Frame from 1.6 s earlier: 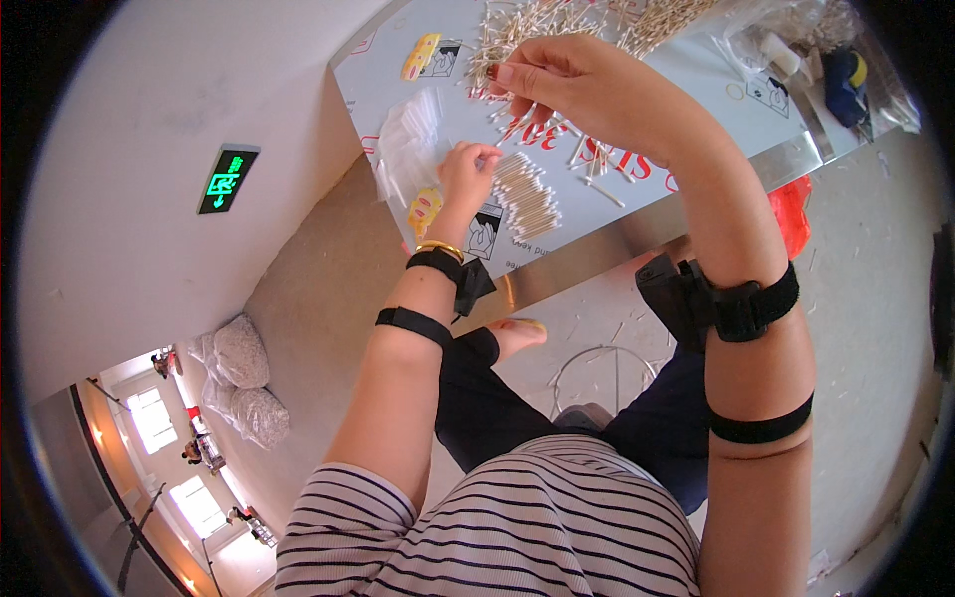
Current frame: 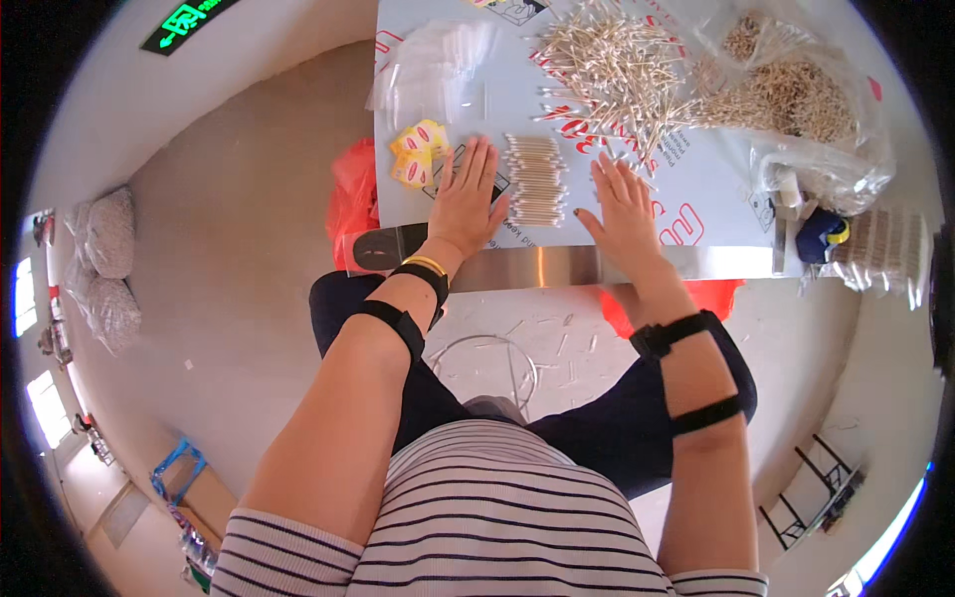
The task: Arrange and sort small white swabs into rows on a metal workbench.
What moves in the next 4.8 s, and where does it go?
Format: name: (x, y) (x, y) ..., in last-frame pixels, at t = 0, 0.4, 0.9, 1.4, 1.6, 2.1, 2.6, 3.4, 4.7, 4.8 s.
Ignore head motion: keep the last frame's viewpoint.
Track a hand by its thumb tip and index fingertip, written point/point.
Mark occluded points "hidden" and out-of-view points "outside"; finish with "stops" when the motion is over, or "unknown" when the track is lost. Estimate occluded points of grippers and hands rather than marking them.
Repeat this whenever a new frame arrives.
left hand: (506, 195)/(491, 148) (513, 198)/(499, 148) (519, 200)/(502, 148) (523, 202)/(501, 149) (526, 197)/(502, 145) (521, 192)/(495, 144) (517, 195)/(498, 148) (521, 195)/(508, 151) (524, 199)/(526, 160) (524, 199)/(526, 160)
right hand: (583, 208)/(599, 163) (550, 202)/(581, 160) (540, 201)/(574, 161) (534, 196)/(568, 157) (533, 193)/(567, 154) (550, 185)/(561, 162) (549, 177)/(553, 171) (550, 164)/(554, 162) (538, 151)/(540, 150) (539, 151)/(541, 149)

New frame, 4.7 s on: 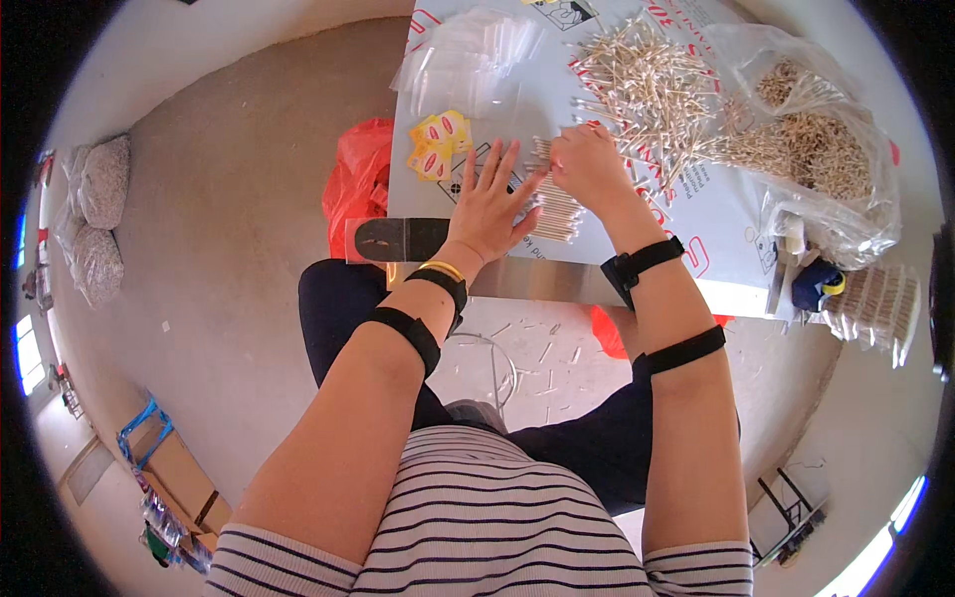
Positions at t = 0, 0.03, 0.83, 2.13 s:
white-tipped cotton swab: hidden hidden (634, 361) outside
left hand: (535, 208)/(544, 169) (535, 208)/(544, 169) (559, 325)/(570, 317) outside
right hand: (556, 161)/(558, 160) (557, 161)/(559, 159) (645, 397)/(651, 388) outside

